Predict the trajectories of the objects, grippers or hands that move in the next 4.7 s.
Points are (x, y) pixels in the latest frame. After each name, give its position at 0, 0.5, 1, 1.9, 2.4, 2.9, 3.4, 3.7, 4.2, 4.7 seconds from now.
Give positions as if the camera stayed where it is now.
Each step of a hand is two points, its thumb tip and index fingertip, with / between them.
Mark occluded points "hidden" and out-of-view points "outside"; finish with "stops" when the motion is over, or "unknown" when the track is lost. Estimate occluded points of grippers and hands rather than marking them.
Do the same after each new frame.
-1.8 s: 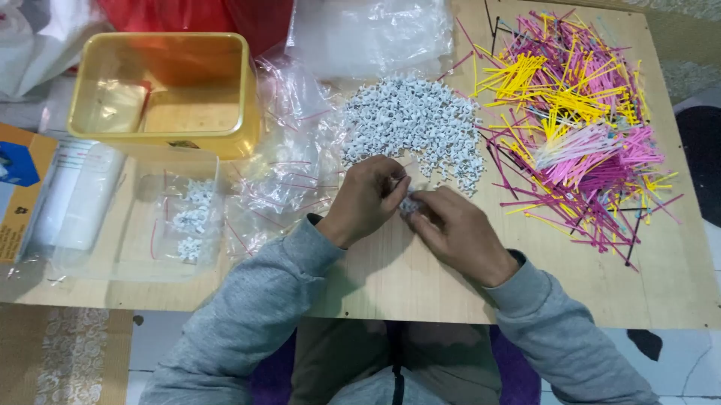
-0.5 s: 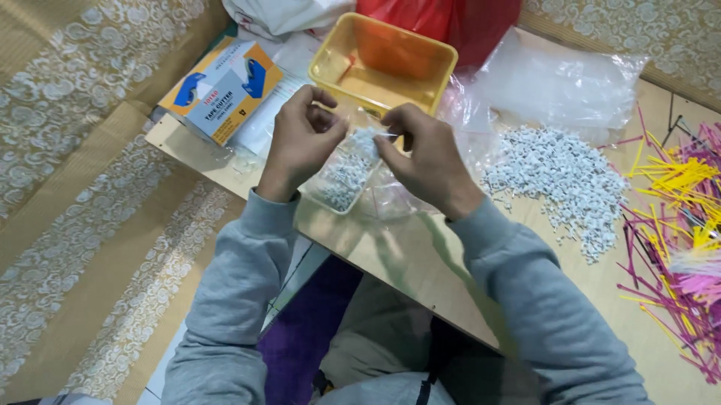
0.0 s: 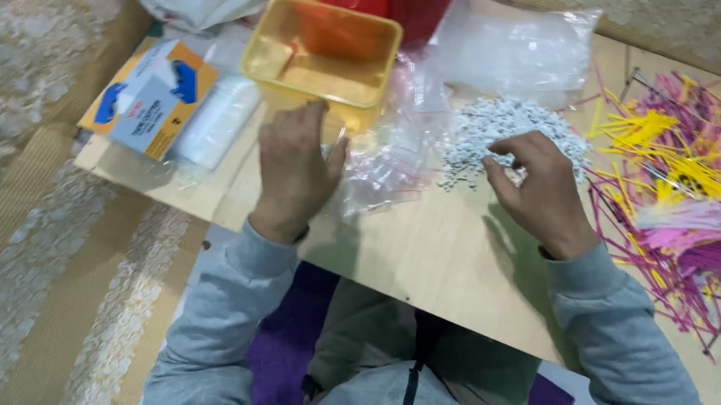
left hand: (342, 148)/(326, 108) (473, 179)/(487, 166) (507, 196)/(531, 187) (496, 191)/(521, 183) (500, 197)/(527, 187) (493, 189)/(520, 174) (493, 190)/(516, 186) (487, 185)/(520, 175) (497, 182)/(518, 183) (490, 185)/(513, 179)
right hand: (488, 159)/(491, 149) (569, 187)/(574, 182) (573, 219)/(566, 212) (544, 209)/(539, 196) (542, 210)/(537, 197) (544, 204)/(537, 193) (535, 201)/(523, 192) (542, 201)/(536, 187) (542, 202)/(537, 190) (559, 198)/(556, 189)

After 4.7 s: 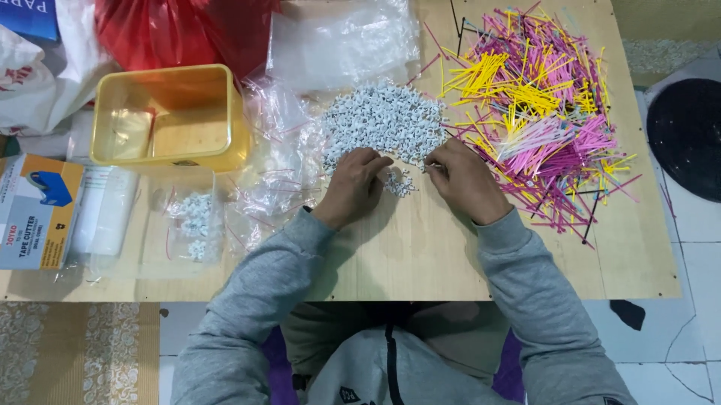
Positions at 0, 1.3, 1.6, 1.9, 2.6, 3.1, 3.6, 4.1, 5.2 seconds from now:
left hand: (375, 176)/(391, 164) (370, 175)/(384, 164) (363, 173)/(378, 160) (365, 172)/(382, 160) (366, 174)/(383, 152) (370, 171)/(386, 160) (371, 171)/(390, 162) (368, 174)/(383, 163) (370, 178)/(381, 169)
right hand: (430, 169)/(427, 162) (400, 164)/(388, 152) (409, 162)/(397, 155) (411, 165)/(398, 155) (413, 170)/(398, 162) (414, 169)/(398, 163) (404, 167)/(403, 162) (408, 160)/(401, 156) (410, 174)/(395, 167)

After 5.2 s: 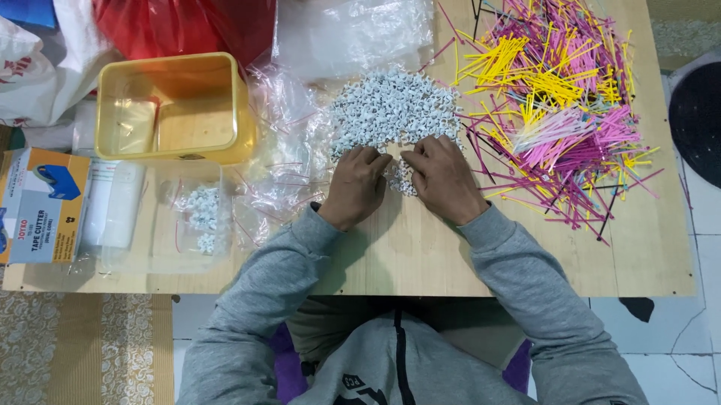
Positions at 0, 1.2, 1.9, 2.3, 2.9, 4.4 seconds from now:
small bunch of white clips: (401, 180) (404, 187) (402, 189) (398, 191) stops
left hand: (377, 171)/(389, 163) (391, 205)/(401, 169) (362, 217)/(356, 187) (359, 206)/(348, 178) (365, 205)/(369, 188) (351, 185)/(360, 160)
right hand: (419, 168)/(404, 161) (420, 199)/(408, 166) (394, 204)/(395, 170) (382, 201)/(385, 173) (379, 196)/(378, 176) (392, 216)/(393, 176)

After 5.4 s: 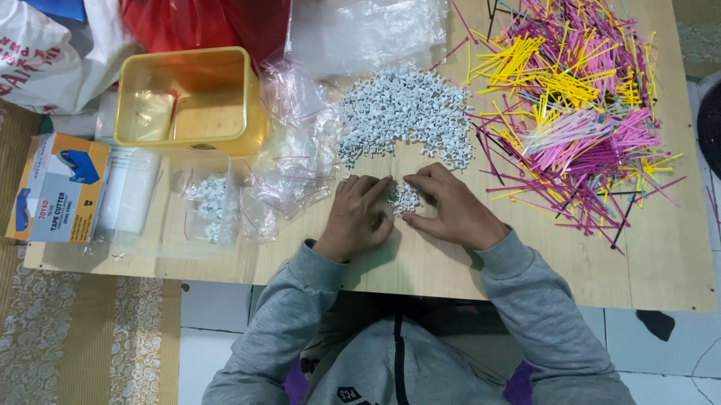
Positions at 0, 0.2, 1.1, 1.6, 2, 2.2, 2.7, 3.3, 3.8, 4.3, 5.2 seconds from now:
small clear zip bag with red seal: hidden hidden hidden hidden hidden (310, 116) (368, 141) (391, 138) (394, 144) (396, 145) (381, 150)
left hand: (385, 219)/(391, 182) (393, 220)/(395, 186) (371, 194)/(374, 180) (309, 174)/(312, 169) (308, 178)/(308, 172) (307, 176)/(309, 170) (381, 175)/(342, 118) (407, 156)/(398, 113) (408, 157)/(400, 120) (405, 157)/(398, 128) (400, 153)/(389, 121)
right hand: (408, 217)/(405, 180) (413, 218)/(407, 181) (400, 204)/(397, 183) (341, 148)/(337, 132) (315, 121)/(313, 107) (317, 110)/(317, 110) (394, 146)/(389, 144) (403, 139)/(406, 145) (406, 133)/(403, 138) (413, 128)/(411, 128) (416, 157)/(404, 151)

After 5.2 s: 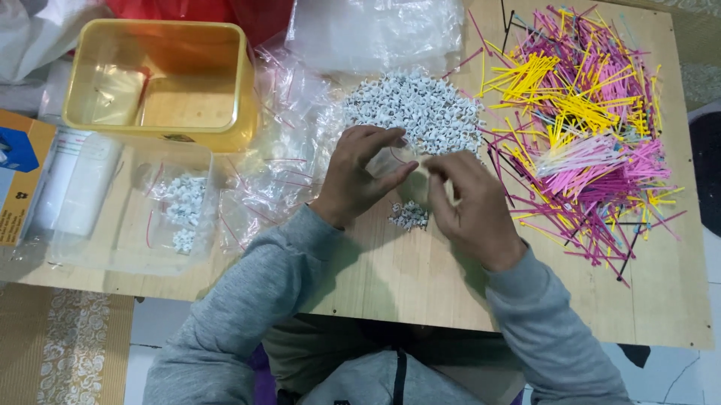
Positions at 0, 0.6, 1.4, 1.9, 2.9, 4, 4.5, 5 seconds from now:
small clear zip bag with red seal: (391, 161) (397, 166) (397, 177) (402, 179) (406, 182) (400, 166) (404, 171) (408, 178)
small bunch of white clips: (409, 216) (406, 209) (409, 225) (405, 225) (405, 225) hidden (409, 230) (449, 184)
left hand: (411, 167)/(404, 130) (421, 178)/(418, 134) (424, 192)/(422, 147) (426, 196)/(425, 153) (427, 196)/(427, 158) (423, 178)/(419, 136) (424, 188)/(423, 144) (427, 193)/(427, 151)
right hand: (436, 174)/(422, 166) (422, 237)/(397, 224) (420, 222)/(414, 213) (451, 177)/(453, 160) (443, 173)/(424, 164) (407, 242)/(390, 219) (412, 235)/(405, 232) (448, 188)/(442, 172)

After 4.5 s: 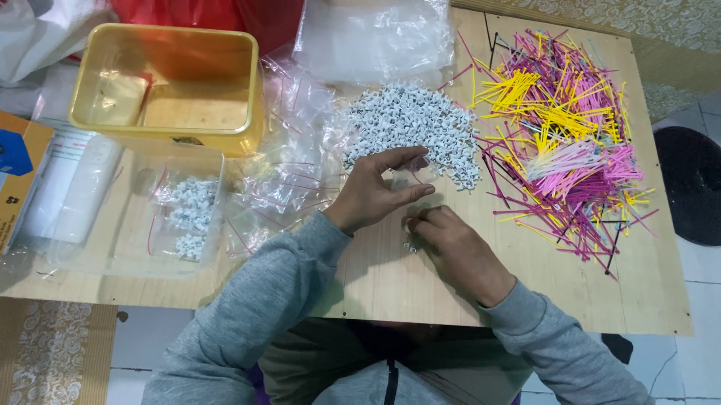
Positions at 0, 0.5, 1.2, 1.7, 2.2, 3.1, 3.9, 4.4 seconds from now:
small clear zip bag with red seal: (410, 177) (414, 183) (410, 185) (412, 185) (409, 180) (411, 185) (410, 188) (413, 193)
small bunch of white clips: (412, 234) (453, 187) (418, 178) (413, 181) (401, 187) (404, 188) (402, 190) (407, 195)
left hand: (430, 192)/(428, 151) (432, 197)/(431, 157) (435, 198)/(429, 159) (436, 197)/(432, 161) (433, 193)/(425, 157) (434, 195)/(431, 160) (434, 199)/(431, 162) (437, 206)/(434, 168)
right hand: (416, 239)/(409, 237) (452, 191)/(446, 177) (437, 175)/(425, 162) (441, 172)/(432, 161) (394, 251)/(400, 229) (426, 247)/(416, 244) (447, 220)/(442, 212) (444, 187)/(438, 176)

